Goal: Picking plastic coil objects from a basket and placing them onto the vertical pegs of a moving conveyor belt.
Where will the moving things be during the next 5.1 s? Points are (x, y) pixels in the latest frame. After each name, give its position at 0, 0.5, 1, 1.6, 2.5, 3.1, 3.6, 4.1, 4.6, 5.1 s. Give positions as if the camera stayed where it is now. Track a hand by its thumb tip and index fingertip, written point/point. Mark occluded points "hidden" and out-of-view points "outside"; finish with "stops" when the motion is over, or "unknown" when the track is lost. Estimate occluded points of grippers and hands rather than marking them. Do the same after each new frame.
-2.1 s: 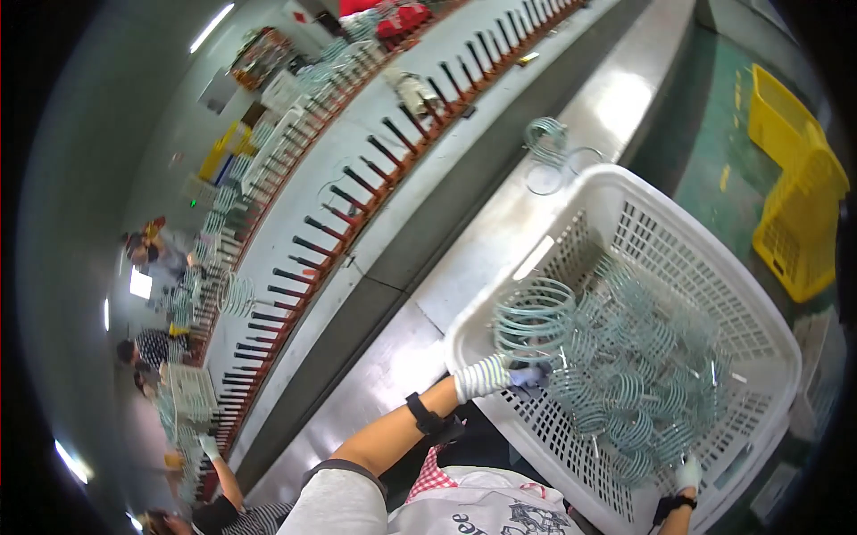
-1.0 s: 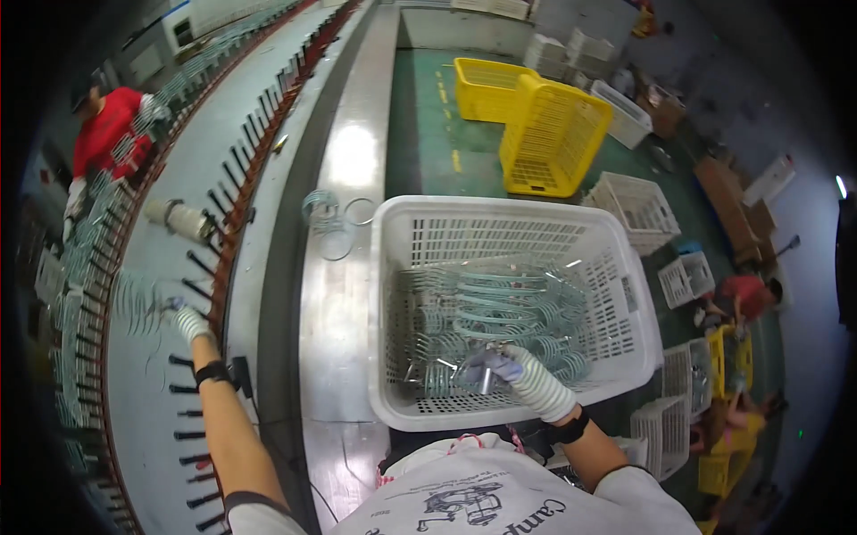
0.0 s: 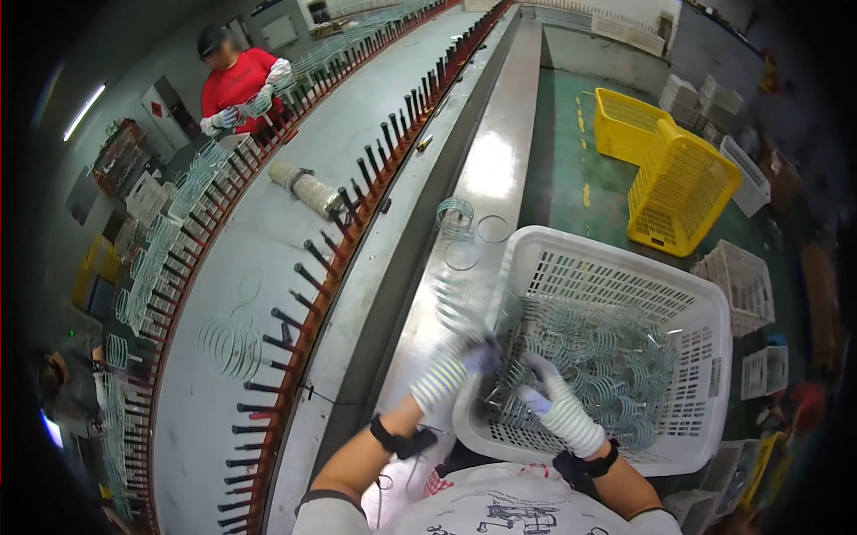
pale green coil with metal stem: (459, 308) (338, 148) (288, 156) (260, 214) (212, 433) stops
pale green coil with metal stem: hidden hidden hidden hidden (653, 374) (526, 404) (495, 407) (401, 344) (293, 212) (290, 254)
pale green coil with metal stem: hidden hidden hidden hidden hidden hidden hidden (638, 307) (644, 335) (566, 336)
left hand: (477, 342)/(484, 332) (357, 160)/(349, 155) (305, 178)/(302, 188) (413, 304)/(410, 288) (622, 361)/(618, 339) (573, 387)/(571, 397) (534, 401)/(535, 406) (469, 363)/(462, 361) (330, 224)/(318, 222) (327, 278)/(315, 274)
right hand: (527, 393)/(531, 364) (607, 490)/(623, 482) (670, 464)/(676, 461) (684, 375)/(686, 377) (689, 355)/(683, 358) (653, 316)/(651, 319) (643, 323)/(640, 320) (656, 316)/(655, 309) (660, 355)/(658, 350) (592, 357)/(592, 347)

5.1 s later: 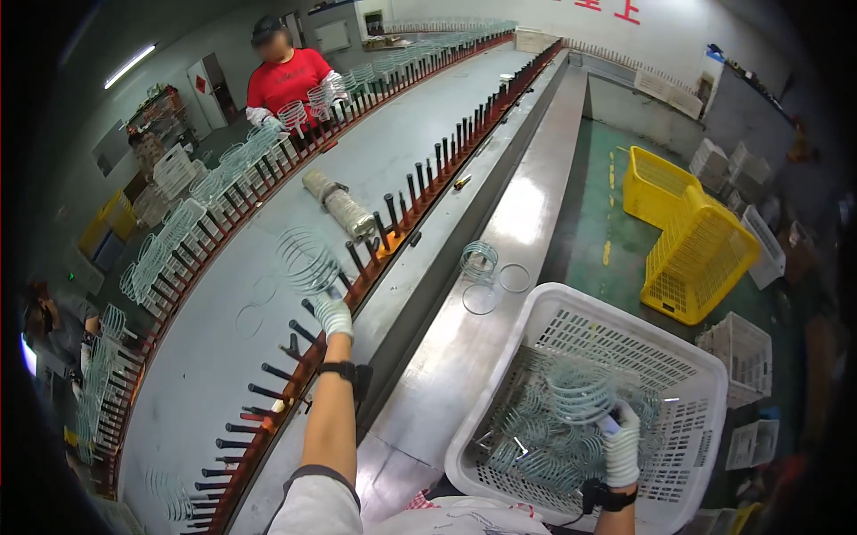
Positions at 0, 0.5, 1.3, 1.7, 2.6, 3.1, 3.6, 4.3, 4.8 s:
pale green coil with metal stem: (308, 261) (119, 452) (119, 452) (119, 452) (119, 452) (119, 452) (119, 452) (119, 452) hidden
pale green coil with metal stem: (580, 392) (518, 424) (607, 368) (546, 389) (520, 380) (563, 253) (321, 213) (215, 304) (160, 302)
pale green coil with metal stem: hidden hidden hidden hidden (648, 361) (647, 339) (577, 399) (498, 407) (495, 343)
left hand: (339, 295)/(327, 289) (499, 466)/(513, 448) (447, 429)/(450, 425) (439, 463)/(436, 458) (444, 471)/(440, 467) (429, 404)/(430, 403) (369, 280)/(363, 274) (255, 352)/(248, 330) (287, 388)/(270, 374)
right hand: (603, 414)/(602, 405) (529, 439)/(521, 428) (636, 459)/(634, 459) (587, 412)/(588, 407) (615, 401)/(614, 401) (659, 380)/(647, 386) (620, 416)/(614, 416) (550, 411)/(542, 411) (514, 375)/(496, 383)

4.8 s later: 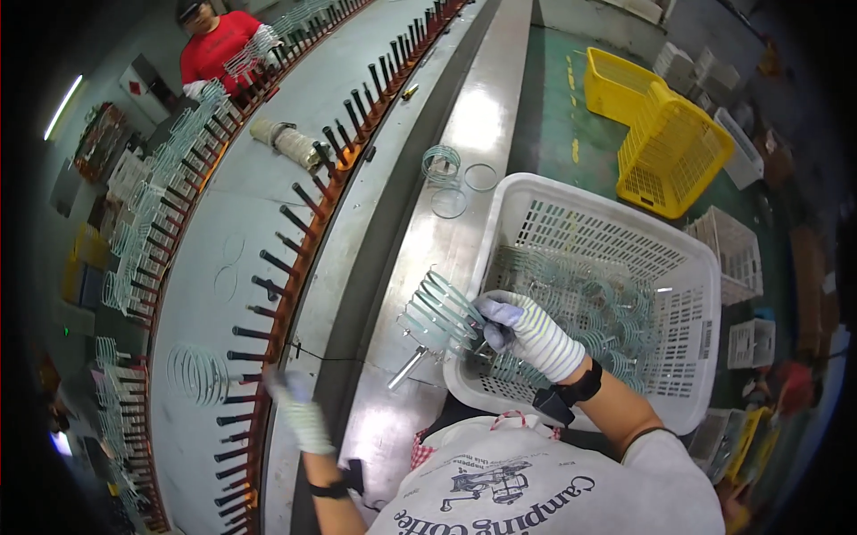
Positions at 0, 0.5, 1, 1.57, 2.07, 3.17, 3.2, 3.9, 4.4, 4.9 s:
pale green coil with metal stem: (439, 314) (542, 207) (622, 74) (388, 22) (288, 110) (222, 194) (221, 199) (180, 195) stops
pale green coil with metal stem: (441, 165) (441, 165) (441, 165) (441, 165) (441, 165) (461, 141) (460, 140) (484, 100) (542, 102) (568, 44)
left hand: (288, 381)/(270, 373) (418, 371)/(425, 372) (443, 344)/(451, 349) (387, 219)/(395, 219) (318, 141)/(310, 138) (251, 265)/(254, 270) (252, 270)/(253, 274) (428, 207)/(391, 191) (546, 66)/(532, 70) (575, 27)/(559, 29)
right hand: (486, 302)/(471, 312) (500, 302)/(486, 291) (549, 236)/(523, 237) (568, 174)/(556, 148) (505, 206)/(482, 209) (457, 137)/(460, 132) (455, 136)/(458, 133) (497, 75)/(486, 76) (573, 16)/(560, 22) outside/(593, 4)

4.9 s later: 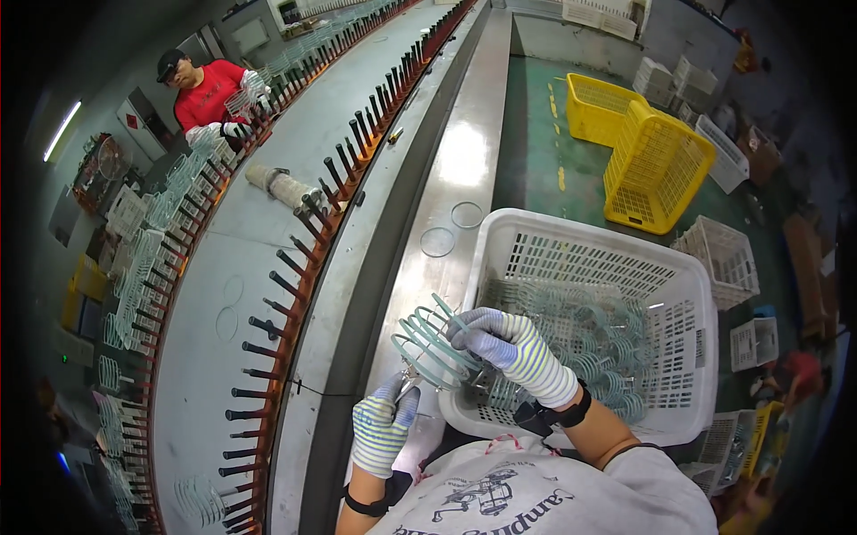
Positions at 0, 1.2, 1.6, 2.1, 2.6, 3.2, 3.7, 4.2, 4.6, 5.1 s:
pale green coil with metal stem: (437, 344) (487, 231) (510, 189) (534, 137) (518, 78) (213, 289) (237, 335) hidden hidden hidden
left hand: (413, 393)/(403, 380) (443, 308)/(452, 317) (464, 279)/(474, 291) (478, 233)/(497, 251) (486, 186)/(516, 193) (259, 279)/(254, 279) (274, 319)/(270, 333) (496, 208)/(487, 205) (565, 204)/(558, 207) (571, 216)/(563, 220)
right hand: (472, 340)/(459, 339) (539, 246)/(520, 237) (544, 223)/(535, 212) (571, 163)/(552, 156) (570, 117)/(553, 112) (542, 146)/(524, 146) (585, 143)/(573, 146) (602, 227)/(599, 232) (611, 201)/(613, 201) (610, 179)/(622, 172)

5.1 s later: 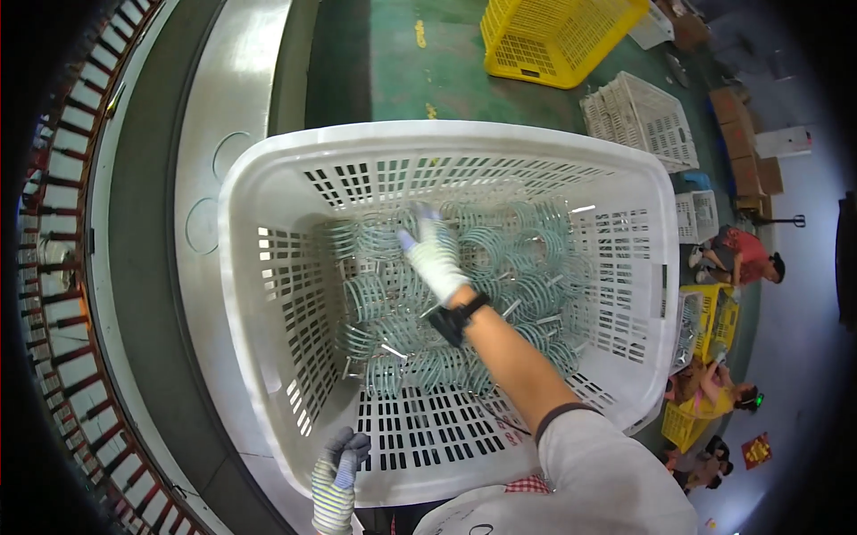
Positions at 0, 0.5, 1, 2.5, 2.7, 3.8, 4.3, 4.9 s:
pale green coil with metal stem: hidden hidden (472, 309) hidden hidden outside hidden hidden
left hand: (352, 450)/(350, 432) (437, 353)/(438, 345) (450, 318)/(458, 328) outside outside outside outside outside
right hand: (407, 234)/(424, 206) (551, 246)/(569, 228) (570, 284)/(570, 275) outside/(255, 531) outside outside outside outside

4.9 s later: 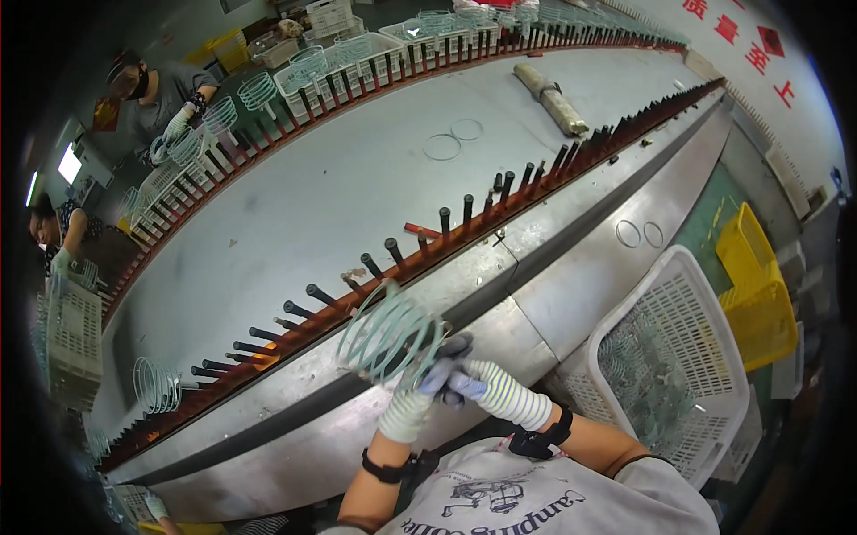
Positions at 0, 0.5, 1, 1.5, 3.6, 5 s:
pale green coil with metal stem: (391, 336) (323, 223) (448, 231) hidden hidden hidden
pale green coil with metal stem: hidden hidden hidden (586, 363) (330, 213) hidden
pale green coil with metal stem: hidden hidden hidden hidden (701, 306) (452, 116)
left hand: (450, 359)/(457, 342) (350, 269)/(341, 257) (543, 309)/(525, 297) (561, 353)/(556, 351) (380, 223)/(366, 215) (478, 158)/(474, 150)
right hand: (454, 373)/(439, 378) (604, 356)/(588, 354) (701, 366)/(693, 363) (620, 346)/(619, 346) (713, 341)/(708, 331) (732, 408)/(724, 399)

